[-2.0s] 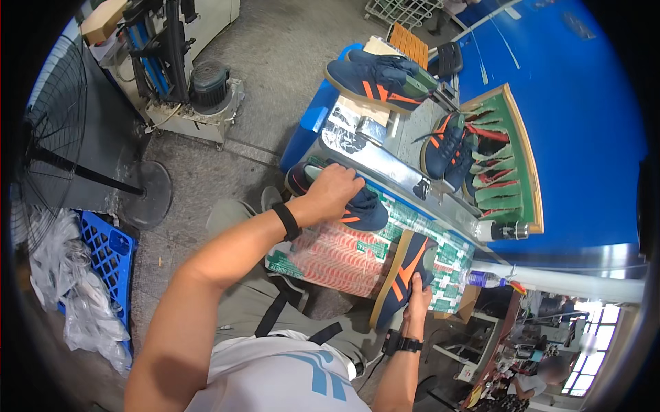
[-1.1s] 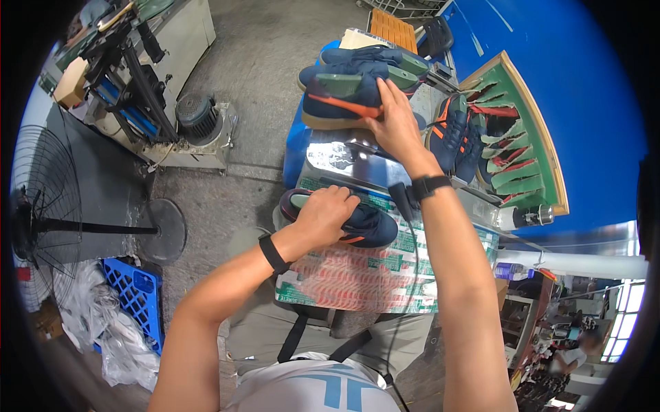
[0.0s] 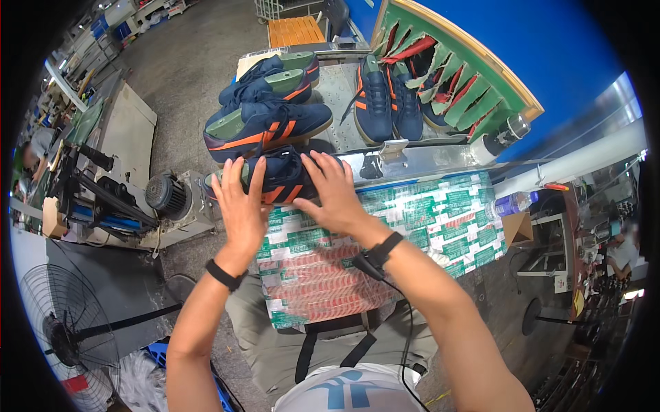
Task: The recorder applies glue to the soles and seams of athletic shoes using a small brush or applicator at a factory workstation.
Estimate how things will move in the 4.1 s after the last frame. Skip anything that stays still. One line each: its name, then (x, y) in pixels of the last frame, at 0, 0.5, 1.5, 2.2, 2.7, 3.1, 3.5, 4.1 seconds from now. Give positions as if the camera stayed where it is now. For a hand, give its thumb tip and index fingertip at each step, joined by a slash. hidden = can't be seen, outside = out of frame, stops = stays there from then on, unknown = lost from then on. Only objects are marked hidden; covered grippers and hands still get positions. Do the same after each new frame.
navy sneaker with orange stripes: (373, 101) (378, 102) (399, 105) (352, 238) (363, 259) (360, 259) (363, 253) (362, 259)
small white glue applicator bottle: (426, 261) (426, 261) (426, 261) (434, 261) (440, 261) (375, 309) (360, 322) (406, 326)
left hand: (269, 207)/(262, 162) (333, 279)/(328, 249) (323, 270)/(322, 249) (352, 286)/(328, 246) (355, 300)/(341, 272) (373, 228)/(353, 201) (373, 229)/(352, 201) (376, 227)/(347, 196)
right hand: (298, 202)/(308, 156) (372, 88)/(395, 81) (405, 79)/(407, 72) (401, 262)/(410, 235) (424, 266)/(426, 257) (363, 307)/(379, 266) (344, 327)/(350, 289) (395, 325)/(402, 286)

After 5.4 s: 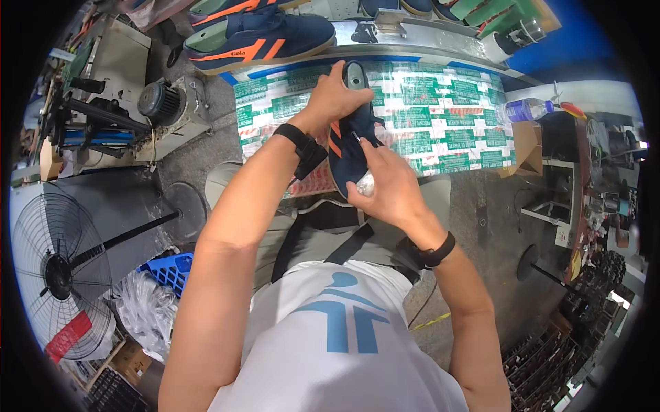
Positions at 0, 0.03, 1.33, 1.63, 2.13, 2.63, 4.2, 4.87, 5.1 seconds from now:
navy sneaker with orange stripes: (353, 131) (352, 129) (350, 129) (351, 131) (352, 131) (349, 123) outside stops
navy sneaker with orange stripes: (378, 6) (378, 6) (378, 6) (378, 6) (378, 6) (378, 6) outside (420, 18) (349, 133)
small white glue applicator bottle: (365, 184) (364, 184) (377, 205) (379, 199) (413, 138) (421, 135) stops
left hand: (369, 95)/(338, 67) (369, 95)/(337, 66) (369, 93)/(334, 62) (368, 94)/(335, 62) (372, 93)/(339, 67) (284, 110)/(278, 90) (276, 129)/(271, 102) (271, 122)/(268, 100) (313, 149)/(308, 117)
right hand: (353, 186)/(365, 139) (353, 186)/(365, 140) (368, 209)/(384, 160) (363, 202)/(381, 153) (400, 139)/(420, 115) (332, 144)/(374, 116) outside (432, 14)/(441, 15) (358, 126)/(376, 116)

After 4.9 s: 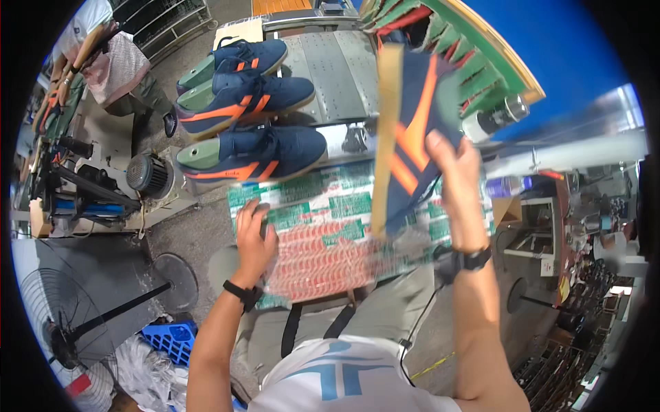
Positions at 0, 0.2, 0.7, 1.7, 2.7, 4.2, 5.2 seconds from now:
navy sneaker with orange stripes: (415, 134) (348, 250) (326, 252) (325, 259) (324, 256) stops
small white glue applicator bottle: (410, 237) (410, 237) (397, 247) (348, 291) (361, 318) (342, 289) (398, 264)
left hand: (270, 229)/(266, 208) (314, 264)/(308, 236) (318, 280)/(306, 258) (273, 221)/(250, 203) (332, 206)/(301, 179) (337, 209)/(299, 179) (319, 203)/(309, 188)
right hand: (429, 134)/(435, 124) (354, 240)/(370, 227) (392, 248)/(398, 233) (333, 298)/(337, 262) (349, 318)/(345, 283) (332, 294)/(329, 265) (386, 263)/(400, 230)

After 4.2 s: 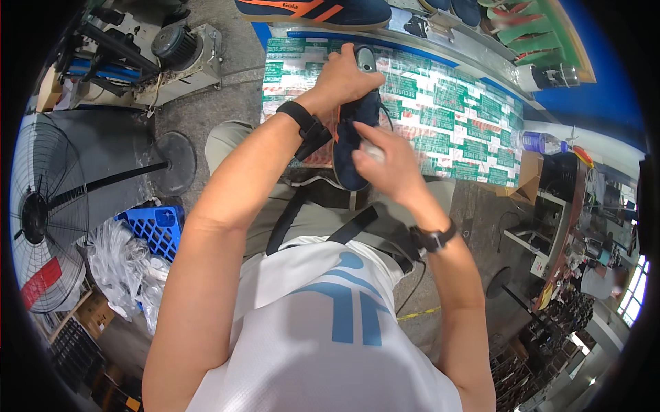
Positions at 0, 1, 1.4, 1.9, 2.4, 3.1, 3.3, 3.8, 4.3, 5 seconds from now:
navy sneaker with orange stripes: (357, 118) (360, 122) (360, 105) (458, 84) outside outside outside outside hidden hidden
navy sneaker with orange stripes: (435, 5) (435, 5) (435, 5) (435, 5) (435, 5) outside outside (437, 19) (356, 114) (359, 112)
small white glue applicator bottle: (371, 151) (428, 159) (439, 140) (439, 140) (439, 140) (439, 140) (439, 140) (439, 140) (432, 153) (422, 173)
left hand: (382, 81)/(347, 49) (365, 68)/(355, 59) (304, 78)/(298, 55) (310, 90)/(302, 62) (308, 104)/(302, 77) (303, 101)/(301, 73) (301, 103)/(299, 75) (298, 92)/(296, 66) (339, 127)/(341, 100) (360, 84)/(359, 85)
right hand: (356, 158)/(359, 129) (415, 156)/(437, 129) (326, 142)/(371, 110) (487, 105)/(459, 93) outside outside outside (459, 12)/(445, 12) (394, 129)/(410, 104) (414, 167)/(411, 153)

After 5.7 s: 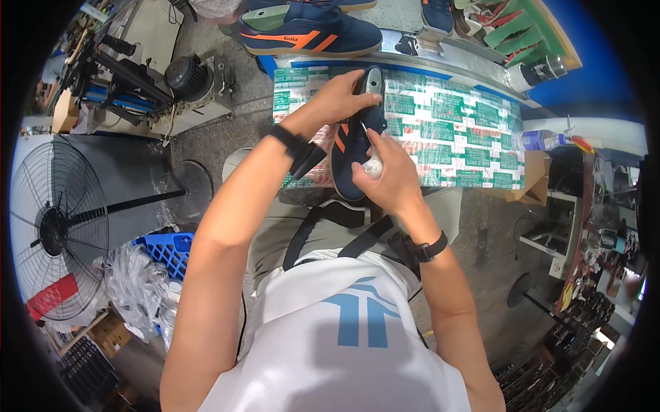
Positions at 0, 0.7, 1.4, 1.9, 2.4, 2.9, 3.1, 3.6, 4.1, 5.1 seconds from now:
navy sneaker with orange stripes: (357, 134) (357, 135) (356, 134) (377, 138) (354, 145) (359, 138) (356, 138) (357, 136) (360, 137) outside
small white glue applicator bottle: (372, 166) (384, 165) (371, 184) (394, 163) (396, 183) (391, 178) (395, 201) (390, 200) (421, 159) (437, 156)
left hand: (381, 103)/(369, 82) (387, 99)/(358, 72) (386, 101)/(357, 67) (407, 101)/(379, 72) (379, 105)/(356, 75) (385, 102)/(360, 69) (381, 100)/(358, 68) (381, 99)/(357, 68) (319, 106)/(314, 96) (312, 119)/(308, 93)
right hand: (355, 167)/(372, 133) (372, 169)/(387, 131) (359, 183)/(372, 139) (385, 160)/(385, 131) (386, 187)/(389, 149) (375, 178)/(388, 136) (379, 201)/(392, 156) (376, 202)/(387, 159) (414, 160)/(431, 132) outside

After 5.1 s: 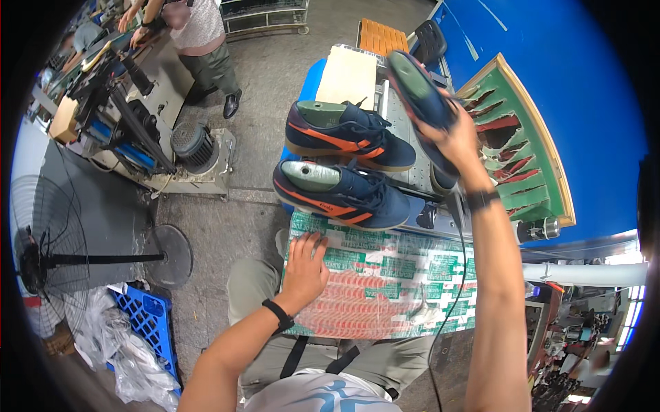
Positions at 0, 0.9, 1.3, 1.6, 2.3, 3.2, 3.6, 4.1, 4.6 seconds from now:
navy sneaker with orange stripes: (425, 108) (365, 97) (365, 97) (365, 97) (365, 97) (365, 97) (365, 97) hidden hidden
navy sneaker with orange stripes: (443, 177) (456, 149) (456, 135) (439, 146) (445, 138) (470, 165) (407, 282) (384, 281) (346, 282)
left hand: (321, 265)/(325, 240) (313, 270)/(319, 245) (311, 262)/(318, 239) (316, 258)/(322, 236) (315, 266)/(321, 241) (318, 263)/(322, 240) (337, 275)/(339, 254) (382, 316)/(372, 289) (342, 306)/(334, 281)
right hand: (418, 124)/(434, 95) (449, 132)/(461, 136) (531, 155)/(529, 153) (464, 170)/(481, 159) (439, 172)/(457, 136) (492, 192)/(488, 179) (417, 322)/(437, 298) (401, 294)/(391, 286) (362, 321)/(375, 299)

